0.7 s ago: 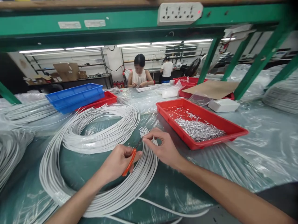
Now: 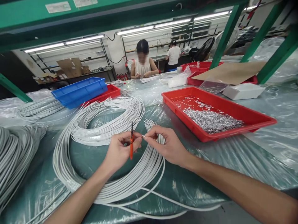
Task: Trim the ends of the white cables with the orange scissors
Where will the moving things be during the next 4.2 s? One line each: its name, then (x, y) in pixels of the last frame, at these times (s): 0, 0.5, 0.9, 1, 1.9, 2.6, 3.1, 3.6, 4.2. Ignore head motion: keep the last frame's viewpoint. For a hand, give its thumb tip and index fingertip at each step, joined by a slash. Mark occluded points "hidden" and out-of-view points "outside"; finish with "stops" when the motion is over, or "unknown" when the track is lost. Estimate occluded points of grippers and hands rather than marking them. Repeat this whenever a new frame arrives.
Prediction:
orange scissors: (132, 141) (134, 140) (135, 141) (135, 141) (131, 138) (140, 144) stops
white cable: (163, 171) (164, 174) (163, 175) (163, 175) (160, 171) (158, 162) stops
left hand: (144, 140)/(141, 140) (144, 141)/(141, 142) (141, 145)/(141, 143) (140, 146)/(141, 142) (143, 137)/(138, 143) (143, 145)/(136, 152) (145, 145)/(132, 151) (146, 145)/(131, 152) (145, 147)/(132, 155)
right hand: (146, 137)/(146, 143) (146, 139)/(149, 146) (146, 140)/(147, 147) (146, 140)/(147, 147) (144, 139)/(144, 143) (146, 129)/(146, 135) (146, 130)/(148, 136) (146, 131)/(149, 135) (148, 131)/(153, 135)

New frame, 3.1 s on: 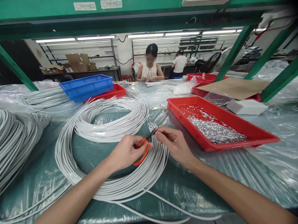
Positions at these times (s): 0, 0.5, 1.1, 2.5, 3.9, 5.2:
orange scissors: (144, 144) (145, 145) (145, 146) (142, 142) (131, 139) (142, 141)
white cable: (165, 164) (166, 164) (166, 165) (168, 179) (168, 174) (164, 167)
left hand: (152, 146)/(138, 151) (153, 146)/(138, 152) (152, 148)/(138, 155) (142, 148)/(143, 149) (140, 138)/(135, 144) (148, 143)/(134, 147)
right hand: (156, 132)/(156, 138) (155, 133)/(156, 137) (156, 133)/(161, 137) (152, 142)/(152, 150) (156, 148)/(149, 146) (155, 133)/(152, 139)

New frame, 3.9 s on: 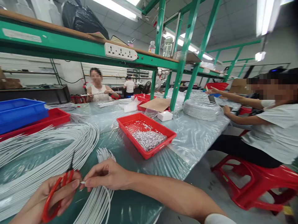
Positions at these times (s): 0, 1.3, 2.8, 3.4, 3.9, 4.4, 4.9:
orange scissors: (63, 187) (76, 184) (79, 188) (78, 189) (79, 192) (84, 191) (73, 186)
white cable: (109, 208) (99, 204) (101, 199) (102, 200) (102, 200) (104, 201) (104, 209)
left hand: (76, 179)/(72, 189) (85, 181)/(63, 199) (85, 187)/(66, 202) (87, 186)/(66, 203) (90, 188)/(68, 208) (94, 188)/(73, 207) (85, 181)/(84, 182)
right hand: (85, 188)/(84, 186) (89, 167)/(88, 175) (89, 166)/(93, 174) (91, 166)/(93, 172) (94, 166)/(96, 170) (96, 165)/(98, 170) (90, 174)/(94, 178)

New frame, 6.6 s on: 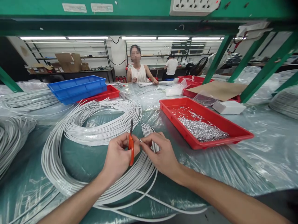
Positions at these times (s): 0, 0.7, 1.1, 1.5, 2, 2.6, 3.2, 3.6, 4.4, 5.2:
orange scissors: (131, 143) (131, 145) (131, 150) (129, 149) (128, 147) (126, 140) (125, 134) (125, 135) stops
white cable: (155, 178) (157, 175) (158, 181) (157, 182) (153, 181) (153, 167) (150, 171) (188, 204) (175, 212) (170, 207)
left hand: (144, 144)/(137, 146) (131, 148)/(125, 153) (133, 156)/(130, 159) (133, 157)/(133, 161) (136, 154)/(132, 159) (127, 140)/(123, 145) (125, 133)/(123, 139) (126, 133)/(123, 139) (125, 135)/(120, 141) (125, 134)/(121, 141)
right hand: (142, 142)/(142, 145) (142, 144)/(140, 151) (140, 152)/(142, 160) (137, 156)/(139, 163) (138, 156)/(136, 159) (144, 133)/(145, 141) (145, 130)/(144, 129) (221, 173)/(226, 178) (196, 205)/outside (160, 144)/(165, 148)

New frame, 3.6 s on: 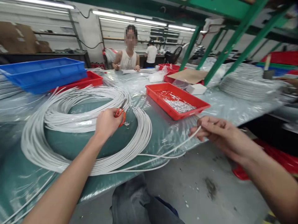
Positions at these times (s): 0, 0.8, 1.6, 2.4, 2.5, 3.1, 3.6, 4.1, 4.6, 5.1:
orange scissors: (121, 116) (121, 116) (120, 118) (125, 121) (126, 121) (131, 123) (131, 124) (131, 125) stops
white cable: (179, 146) (169, 158) (165, 156) stops
left hand: (121, 114)/(119, 120) (121, 116)/(117, 122) (121, 115)/(118, 122) (126, 119)/(123, 124) unknown
right hand: (197, 123)/(199, 128) (181, 150)/(191, 162) (151, 121)/(155, 123) (137, 110)/(138, 112) (137, 109)/(138, 113) (141, 107)/(139, 115) (141, 109)/(139, 118) (141, 110)/(139, 119) (141, 109)/(141, 117) (141, 111)/(142, 118)

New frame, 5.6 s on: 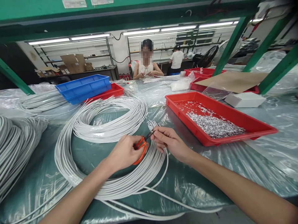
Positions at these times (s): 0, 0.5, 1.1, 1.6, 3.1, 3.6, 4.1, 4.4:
orange scissors: (143, 144) (143, 145) (142, 146) (142, 147) (142, 147) (136, 137) (139, 139) (139, 139)
left hand: (142, 146)/(138, 151) (145, 145)/(136, 150) (146, 146)/(137, 151) (148, 146)/(136, 151) (152, 146)/(145, 157) (148, 136)/(145, 137) (146, 140)/(146, 143) (144, 140)/(143, 144)
right hand: (153, 131)/(153, 140) (153, 131)/(152, 140) (152, 132)/(152, 140) (152, 133)/(153, 140) (153, 131)/(154, 135) (149, 133)/(149, 141) (148, 135)/(149, 145) (147, 137)/(148, 144)

